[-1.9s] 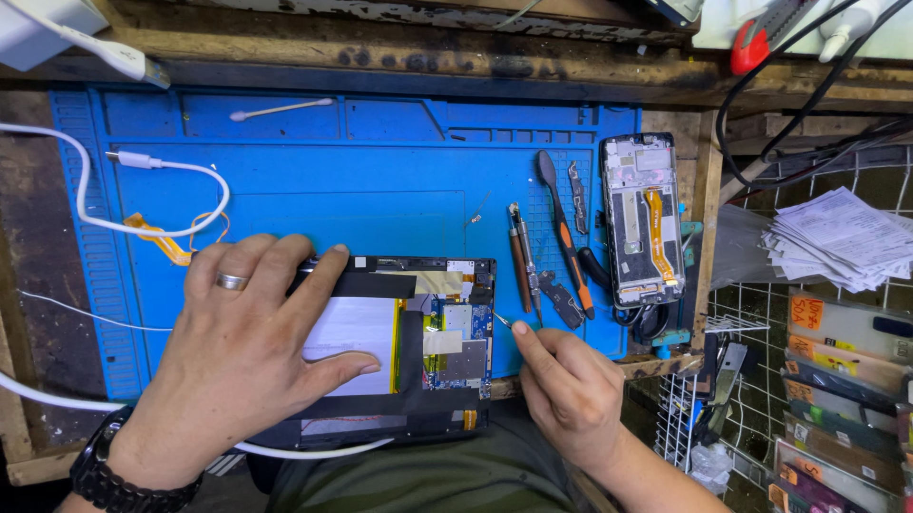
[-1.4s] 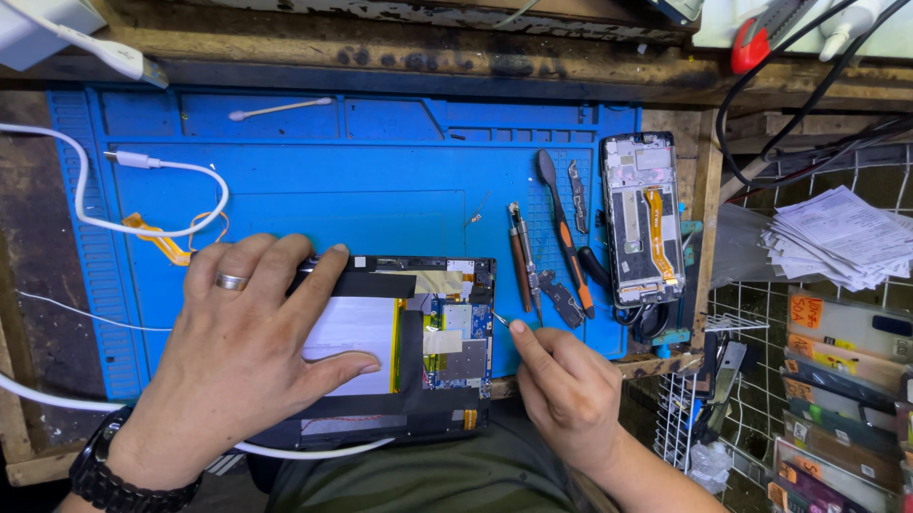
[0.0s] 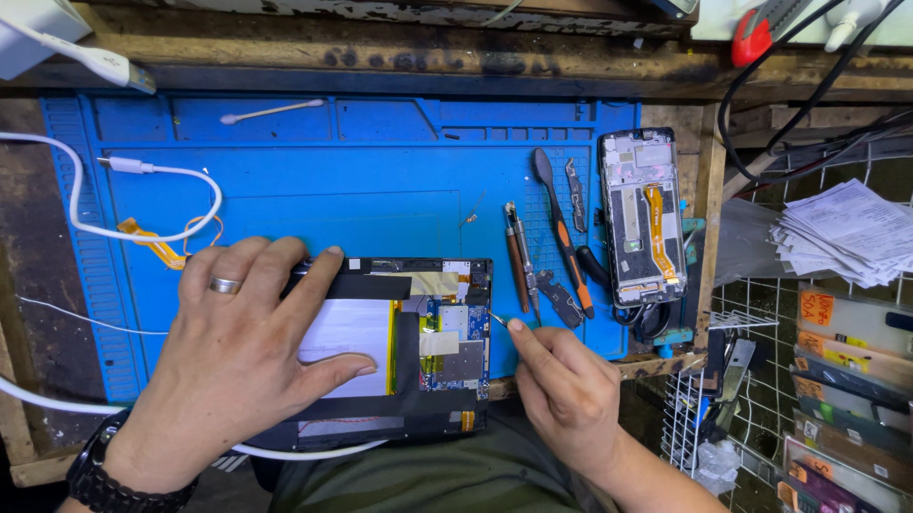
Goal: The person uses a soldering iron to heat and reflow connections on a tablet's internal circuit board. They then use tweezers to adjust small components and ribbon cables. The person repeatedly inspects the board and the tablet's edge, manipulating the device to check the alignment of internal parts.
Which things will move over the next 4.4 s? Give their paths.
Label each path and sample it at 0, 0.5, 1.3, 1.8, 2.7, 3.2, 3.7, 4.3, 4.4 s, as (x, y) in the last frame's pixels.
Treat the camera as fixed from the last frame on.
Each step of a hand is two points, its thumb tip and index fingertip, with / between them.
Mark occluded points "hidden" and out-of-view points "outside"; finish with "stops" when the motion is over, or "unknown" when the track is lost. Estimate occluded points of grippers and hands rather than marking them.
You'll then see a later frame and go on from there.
curved metal tweezers: (505, 322) (505, 322) (505, 321) (509, 321) (510, 320) (512, 321) (519, 321) (528, 321) (535, 322)
left hand: (364, 364)/(331, 257) (363, 364)/(331, 257) (365, 365)/(332, 256) (445, 402)/(464, 320) (469, 394)/(487, 316) (473, 396)/(485, 324) (475, 393)/(485, 324) (430, 407)/(440, 298) (410, 413)/(415, 285)

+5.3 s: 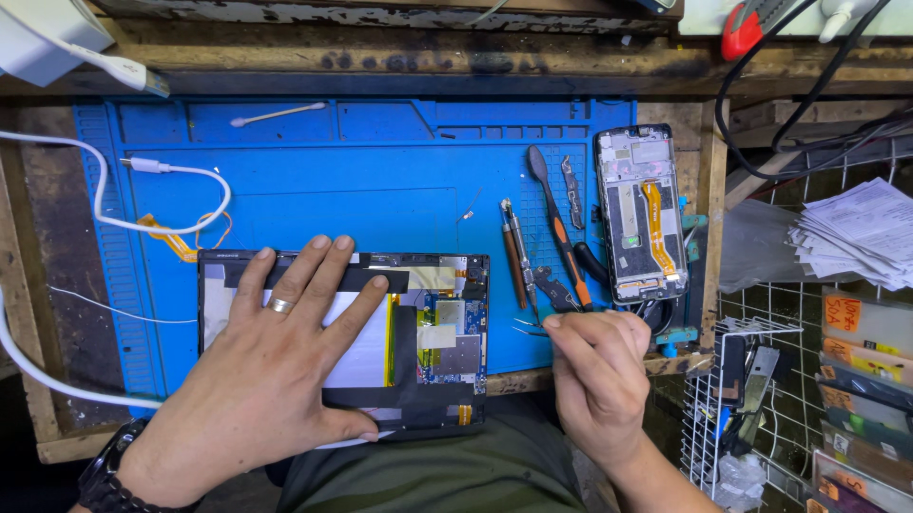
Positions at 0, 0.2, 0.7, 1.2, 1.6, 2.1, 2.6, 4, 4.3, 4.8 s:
curved metal tweezers: (538, 328) (532, 327) (530, 326) (529, 328) (530, 327) (533, 328) (532, 326) (559, 328) (546, 332) (548, 330)
left hand: (369, 428)/(371, 278) (369, 427)/(372, 278) (380, 449)/(385, 301) (390, 442)/(381, 322) (389, 439)/(368, 331) (388, 444)/(373, 336) (381, 442)/(365, 361) (360, 445)/(367, 401) (365, 430)/(375, 397) (368, 431)/(373, 399)
right hand: (554, 342)/(550, 320) (553, 341)/(545, 316) (549, 343)/(541, 315) (549, 344)/(541, 316) (548, 341)/(544, 316) (550, 342)/(547, 320) (545, 338)/(544, 316) (566, 341)/(573, 317) (556, 343)/(561, 320) (559, 341)/(563, 320)

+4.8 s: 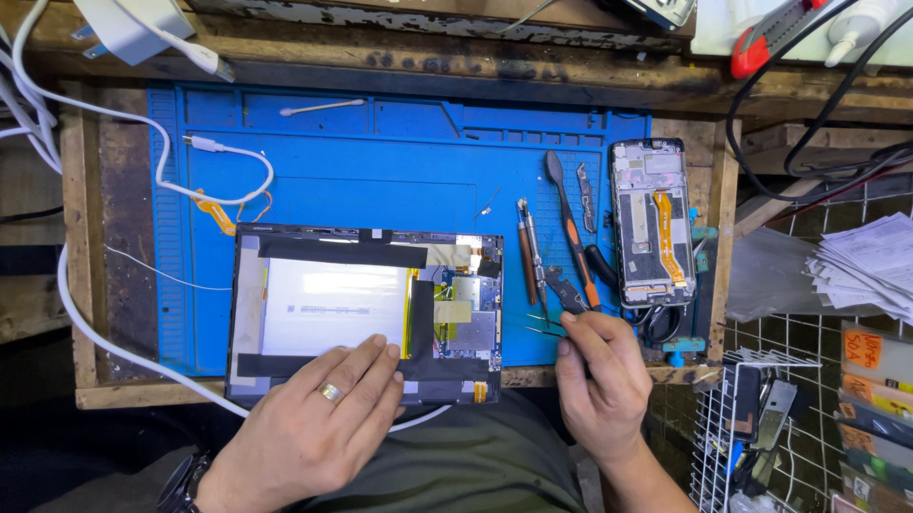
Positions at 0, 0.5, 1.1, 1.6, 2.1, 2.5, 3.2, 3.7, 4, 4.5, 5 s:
curved metal tweezers: (555, 326) (558, 328) (517, 346) (470, 356) (463, 355) (467, 357) (461, 361) (461, 362) (477, 360) stops
left hand: (379, 405)/(386, 374) (380, 410)/(382, 376) (385, 408)/(390, 373) (378, 390)/(389, 348) (379, 382)/(385, 345) (371, 379)/(384, 337) (374, 373)/(385, 333) (373, 376)/(387, 333) (372, 374)/(387, 333) (378, 375)/(396, 329) (386, 374)/(415, 335)
right hand: (565, 338)/(570, 316) (568, 339)/(573, 317) (535, 360)/(528, 337) (495, 375)/(476, 348) (487, 376)/(470, 347) (487, 377)/(474, 347) (483, 375)/(469, 353) (481, 375)/(469, 354) (498, 375)/(484, 346) stops

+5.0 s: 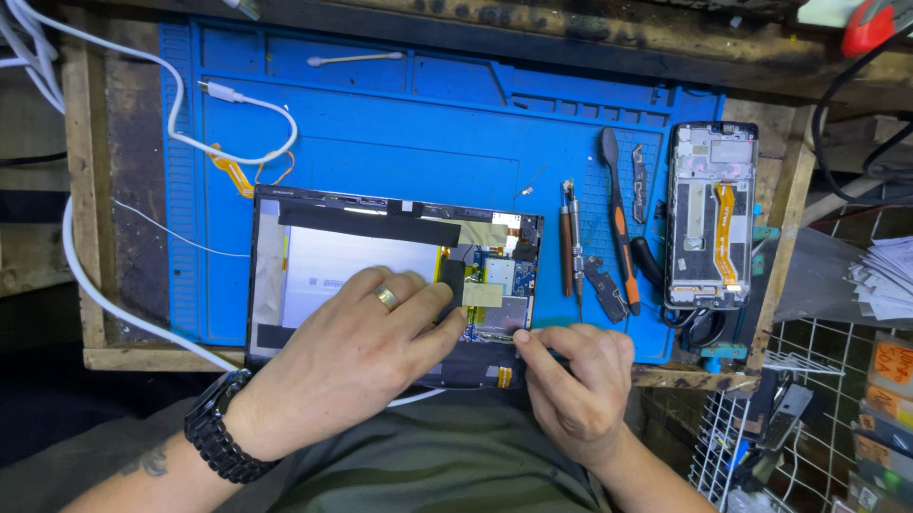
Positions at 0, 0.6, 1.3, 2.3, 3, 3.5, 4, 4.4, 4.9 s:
curved metal tweezers: (508, 338) (509, 336) (501, 329) (511, 331) (522, 364) (394, 308) (413, 327) (436, 317) (441, 319)
left hand: (421, 350)/(455, 312) (435, 365)/(467, 323) (437, 361)/(467, 324) (435, 360)/(465, 320) (530, 400)/(521, 337) (389, 332)/(386, 285) (365, 366)/(386, 317) (390, 358)/(412, 313) (402, 354)/(421, 315)
right hand: (532, 357)/(520, 331) (530, 357)/(524, 332) (527, 360)/(516, 322) (535, 354)/(525, 322) (521, 379)/(536, 349) (907, 206)/outside unknown

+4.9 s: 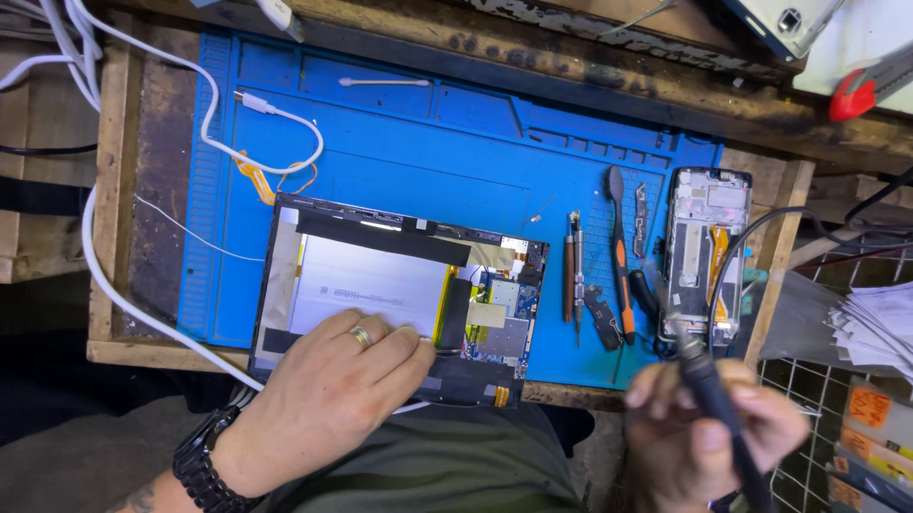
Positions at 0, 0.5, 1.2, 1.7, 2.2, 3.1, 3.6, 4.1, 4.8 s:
black-handled soldering iron: (705, 382) (603, 425) (599, 422) stops
right hand: (712, 433)/(750, 395) (607, 451)/(631, 417) (599, 442)/(623, 413) stops

